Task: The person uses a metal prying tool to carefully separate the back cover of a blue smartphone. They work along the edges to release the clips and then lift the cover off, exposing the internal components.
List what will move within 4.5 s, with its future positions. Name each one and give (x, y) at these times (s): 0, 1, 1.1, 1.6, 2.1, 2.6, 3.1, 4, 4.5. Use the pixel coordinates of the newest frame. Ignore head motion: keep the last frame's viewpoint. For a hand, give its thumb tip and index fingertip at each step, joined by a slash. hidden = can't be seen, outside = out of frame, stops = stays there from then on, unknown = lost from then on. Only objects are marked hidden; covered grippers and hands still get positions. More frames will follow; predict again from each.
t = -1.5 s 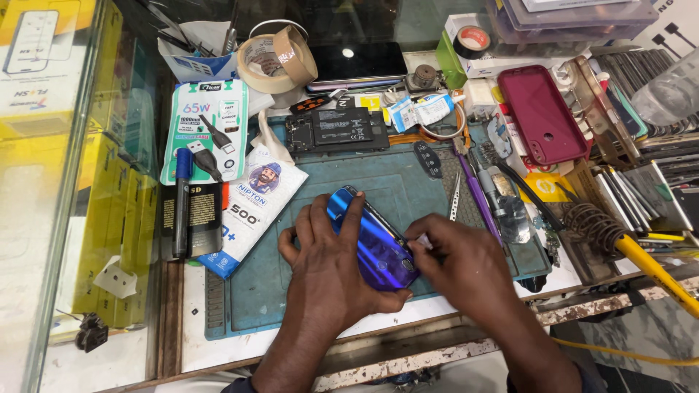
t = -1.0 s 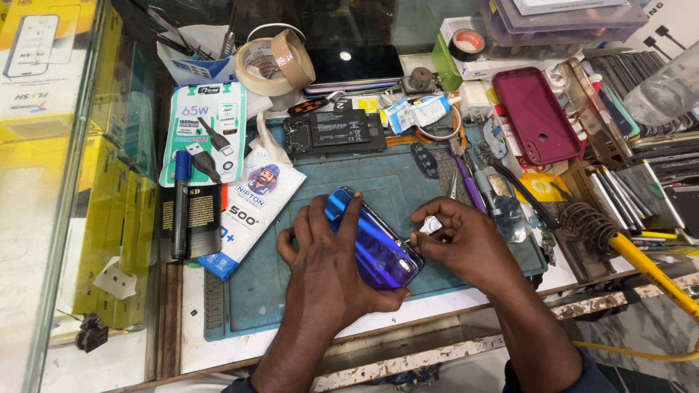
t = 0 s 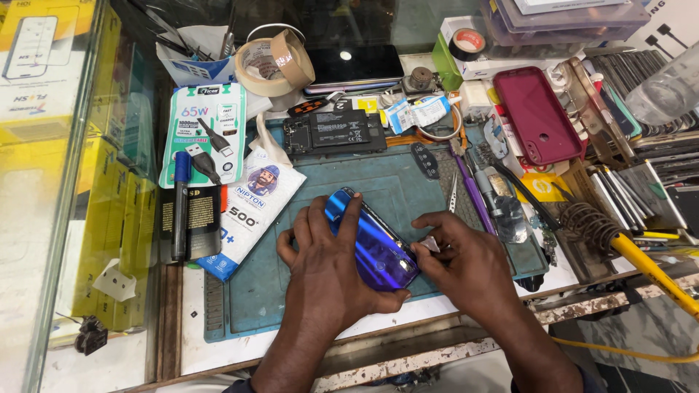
blue smartphone body: (372, 240) (374, 243) (374, 242) (376, 241) (376, 242) (381, 247) (389, 236) (388, 228) (390, 253)
blue phone back cover with black inside: (370, 240) (371, 242) (371, 242) (374, 241) (374, 242) (377, 245) (381, 233) (379, 222) (382, 242)
small metal prying tool: (429, 243) (429, 224) (432, 225) (432, 236) (435, 234) (447, 234) (468, 228) (476, 235) (483, 215)
left hand: (398, 306)/(353, 194) (399, 308)/(354, 193) (399, 307)/(354, 192) (400, 307)/(354, 192) (400, 307)/(356, 192) (407, 312)/(349, 186) (363, 297)/(404, 171) (405, 259)/(341, 191) (352, 296)/(367, 190)
right hand: (415, 249)/(418, 224) (416, 239)/(415, 218) (418, 240)/(416, 216) (419, 242)/(424, 234) (421, 240)/(426, 232) (433, 236)/(438, 227) (452, 227)/(459, 218) (458, 232)/(463, 225) (464, 215)/(466, 207)

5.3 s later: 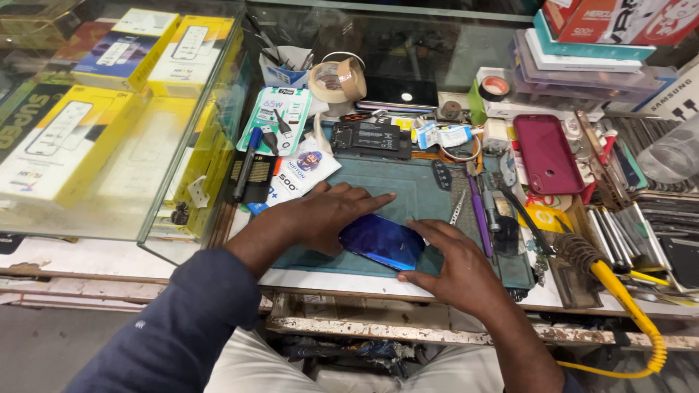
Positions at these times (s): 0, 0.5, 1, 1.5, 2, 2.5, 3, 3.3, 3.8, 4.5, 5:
blue smartphone body: (381, 245) (367, 240) (356, 243) (356, 243) (356, 243) (356, 243) (356, 243) (356, 243) (361, 240) (363, 238) (369, 235)
blue phone back cover with black inside: (381, 241) (370, 235) (371, 219) (377, 211) (382, 206) (375, 208) (376, 212) (373, 216) stops
small metal prying tool: hidden hidden (424, 233) hidden hidden hidden hidden hidden (430, 246) (428, 245) (430, 225)
left hand: (332, 249)/(391, 196) (319, 245)/(346, 191) (325, 222)/(336, 169) (332, 195)/(337, 191) (333, 189)/(333, 189) (333, 189)/(332, 187) (329, 191)/(327, 192) (327, 196)/(325, 200) (320, 245)/(315, 219) (324, 256)/(318, 224) (334, 265)/(322, 239)
right hand: (401, 281)/(409, 222) (403, 271)/(408, 217) (403, 258)/(408, 215) (421, 226)/(415, 218) (429, 214)/(424, 216) (421, 206)/(416, 219) (413, 208)/(415, 217) (408, 214)/(416, 214) (399, 271)/(419, 230) (401, 270)/(415, 227) (412, 257)/(416, 212)

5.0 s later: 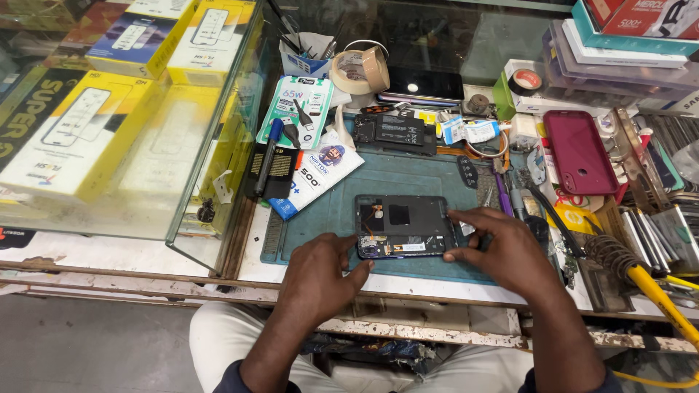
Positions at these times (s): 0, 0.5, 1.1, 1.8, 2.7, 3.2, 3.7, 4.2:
blue smartphone body: (404, 237) (419, 232) (405, 238) (397, 248) stops
small metal prying tool: (466, 228) (487, 205) (479, 205) (470, 205) stops
left hand: (367, 266)/(354, 239) (384, 296)/(375, 263) (374, 255)/(357, 202) (376, 249)/(360, 204) (376, 250)/(358, 205) stops
right hand: (446, 261)/(450, 214) (470, 206)/(465, 191) (409, 206)/(409, 214) (386, 202)/(387, 214) (382, 201)/(388, 216) (384, 204)/(388, 217) (375, 225)/(386, 221) (373, 227)/(381, 225)

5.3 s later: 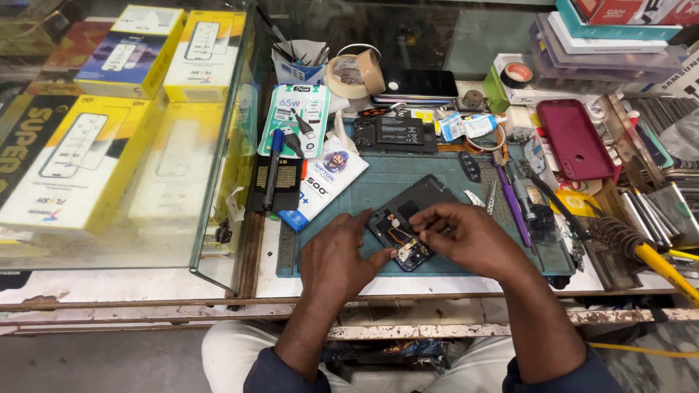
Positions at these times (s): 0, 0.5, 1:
left hand: (393, 258)/(368, 210) (389, 248)/(369, 216) (393, 229)/(383, 216)

